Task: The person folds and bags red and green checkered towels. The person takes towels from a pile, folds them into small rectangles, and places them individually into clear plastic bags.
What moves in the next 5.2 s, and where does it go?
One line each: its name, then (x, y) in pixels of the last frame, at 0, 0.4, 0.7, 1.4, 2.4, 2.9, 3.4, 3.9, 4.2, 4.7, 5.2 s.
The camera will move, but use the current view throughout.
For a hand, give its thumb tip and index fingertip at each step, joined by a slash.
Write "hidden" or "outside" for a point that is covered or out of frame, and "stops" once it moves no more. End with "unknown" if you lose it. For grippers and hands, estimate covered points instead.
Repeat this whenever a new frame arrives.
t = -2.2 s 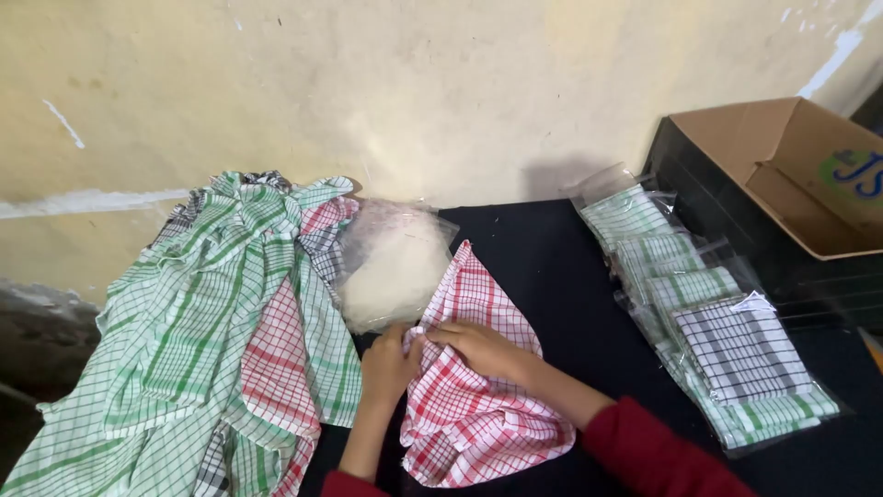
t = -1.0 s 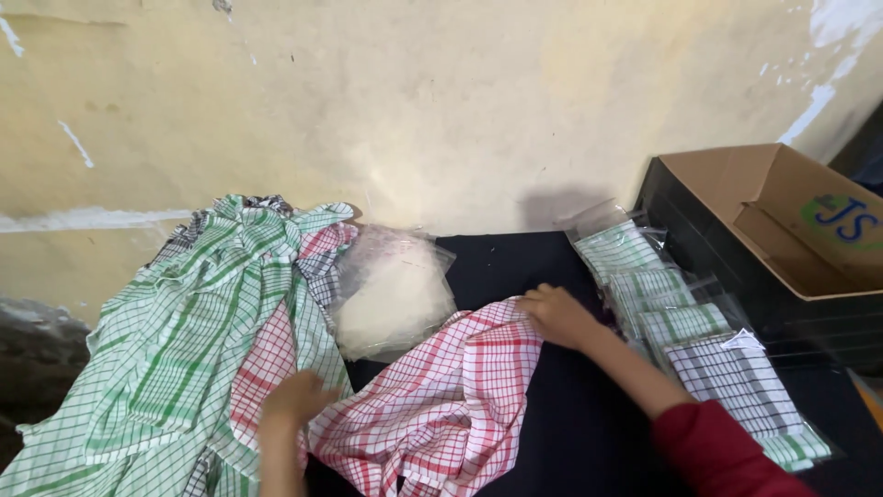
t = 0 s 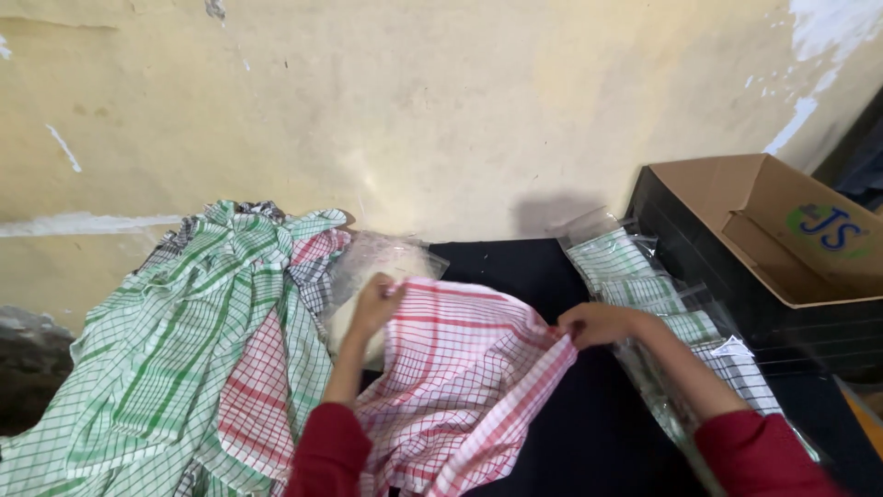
red and white checkered towel: (453, 380) (449, 361) (446, 366) (448, 374) (468, 383) (474, 397) (475, 407) (476, 409) (474, 405) stops
left hand: (408, 286)/(397, 288) (378, 268)/(353, 254) (430, 363)/(421, 332) outside/(367, 488) outside unknown
right hand: (575, 350)/(557, 340) (550, 276)/(531, 265) (507, 352)/(487, 363) (545, 432)/(520, 413) (625, 492)/(597, 462) outside (609, 453)/(613, 465) (545, 345)/(526, 326) (546, 310)/(535, 299) (557, 302)/(549, 297) (557, 292)/(555, 290)

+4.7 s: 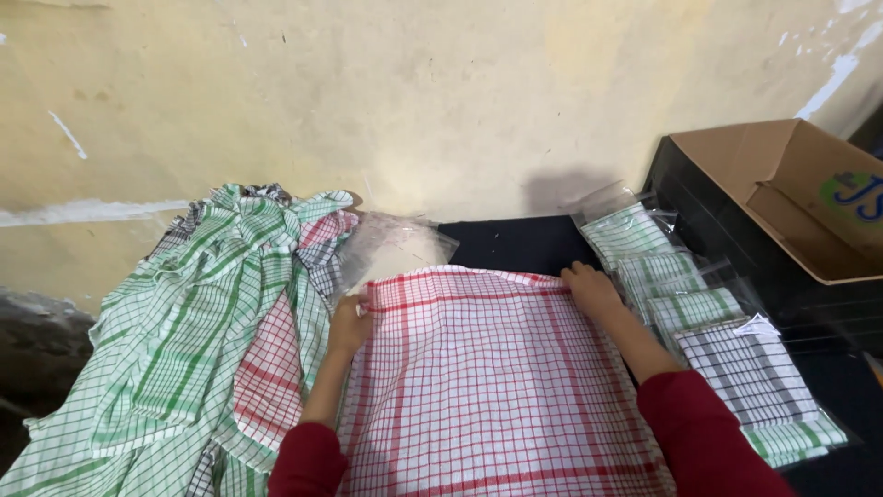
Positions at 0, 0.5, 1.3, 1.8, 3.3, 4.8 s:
left hand: (370, 314)/(368, 299) (371, 304)/(372, 295) (355, 286)/(356, 280) (472, 306)/(454, 288) (384, 357)/(369, 327) (476, 398)/(461, 356)
right hand: (572, 285)/(564, 280) (572, 275)/(570, 274) (563, 270)/(580, 243) (469, 307)/(472, 284) (559, 322)/(567, 294) (478, 403)/(481, 357)

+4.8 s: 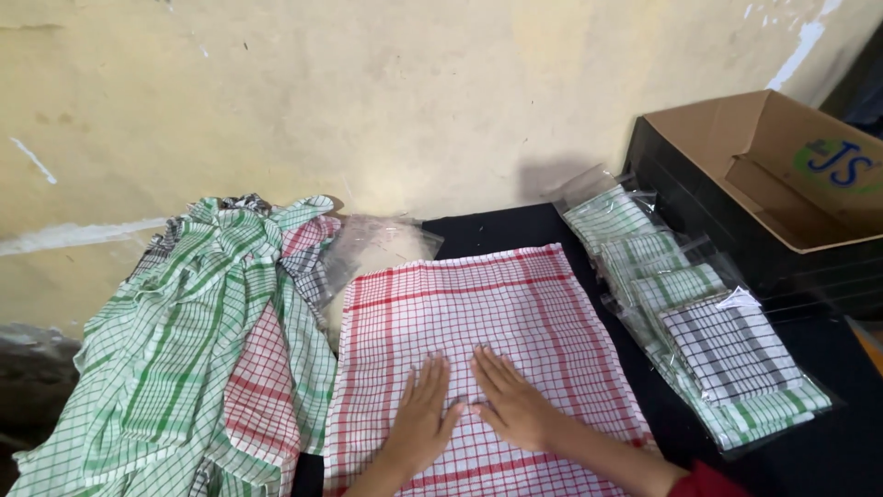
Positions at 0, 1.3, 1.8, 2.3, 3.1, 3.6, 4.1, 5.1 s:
left hand: (465, 401)/(448, 359) (493, 488)/(469, 436) (382, 495)/(349, 460) (350, 359)/(354, 347) (345, 295)/(341, 279) (347, 290)/(348, 285) (350, 284)/(344, 277) (330, 336)/(326, 317)
right hand: (468, 406)/(469, 359) (528, 464)/(533, 410) (600, 456)/(603, 404) (540, 305)/(528, 290) (549, 265)/(543, 261) (549, 254)/(548, 254) (545, 255)/(539, 251) (573, 286)/(573, 277)

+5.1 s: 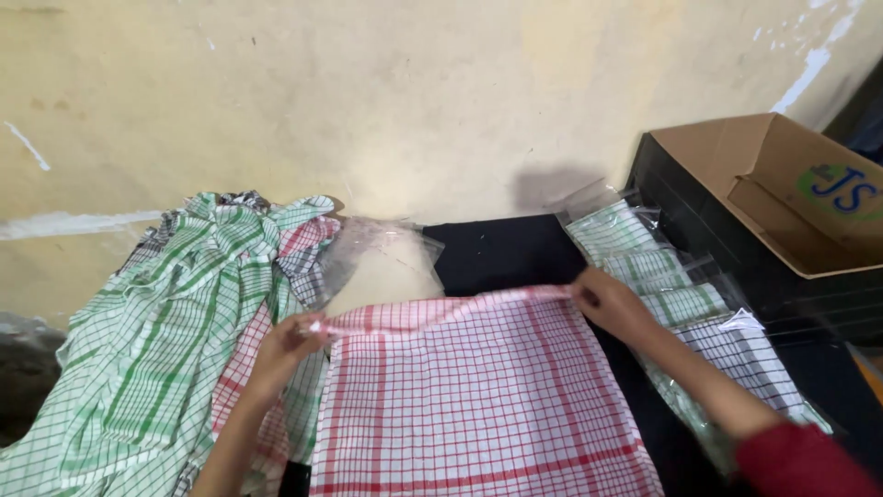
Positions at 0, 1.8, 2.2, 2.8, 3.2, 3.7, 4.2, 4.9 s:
red and white checkered towel: (466, 393) hidden (479, 432) (477, 440) (484, 445) (485, 444) (482, 449) (486, 452)

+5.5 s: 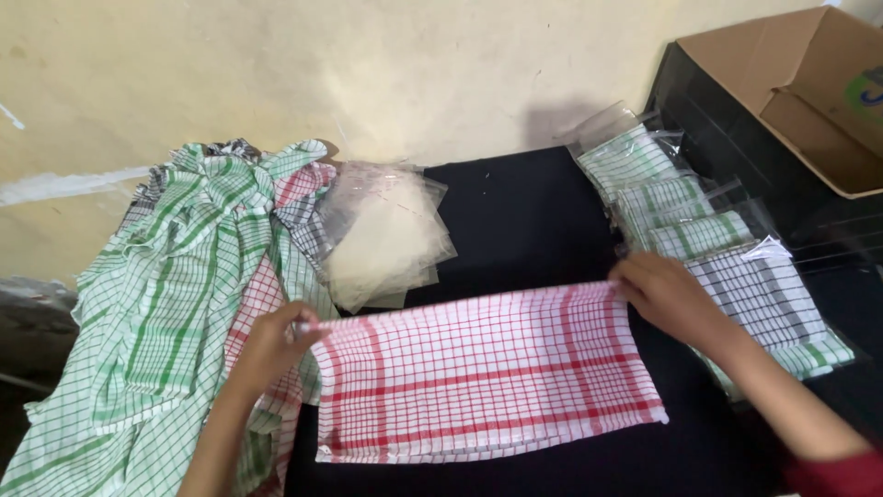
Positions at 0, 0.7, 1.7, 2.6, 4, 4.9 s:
red and white checkered towel: (480, 376) (487, 400) (490, 399) (482, 404) (497, 330) (513, 310)
left hand: (324, 335)/(322, 330) (324, 466)/(329, 458) (437, 408)/(407, 358) (347, 419)/(324, 428) (412, 462)/(404, 428) (443, 366)/(446, 347)
right hand: (618, 290)/(614, 291) (671, 425)/(649, 414) (558, 389)/(559, 337) (629, 385)/(644, 372) (436, 371)/(411, 348) (483, 357)/(471, 306)

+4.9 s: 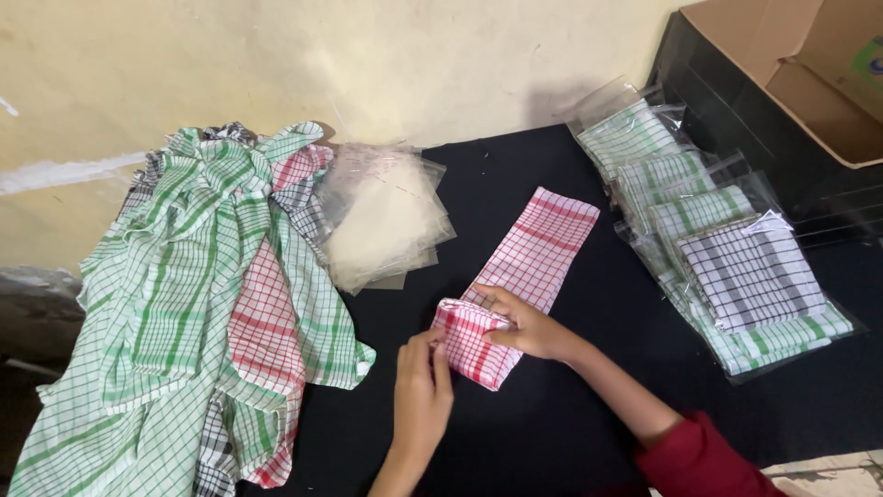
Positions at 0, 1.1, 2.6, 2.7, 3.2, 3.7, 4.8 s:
left hand: (444, 349)/(447, 330) (452, 352)/(457, 321) (470, 295)/(472, 298) (487, 298)/(489, 279) (511, 313)/(494, 272) (502, 308)/(489, 269) (479, 289)/(489, 306)
right hand: (484, 339)/(472, 289) (460, 368)/(449, 318) (510, 303)/(496, 304) (508, 302)/(496, 302) (550, 293)/(546, 276) (517, 335)/(507, 291) (525, 346)/(512, 300)

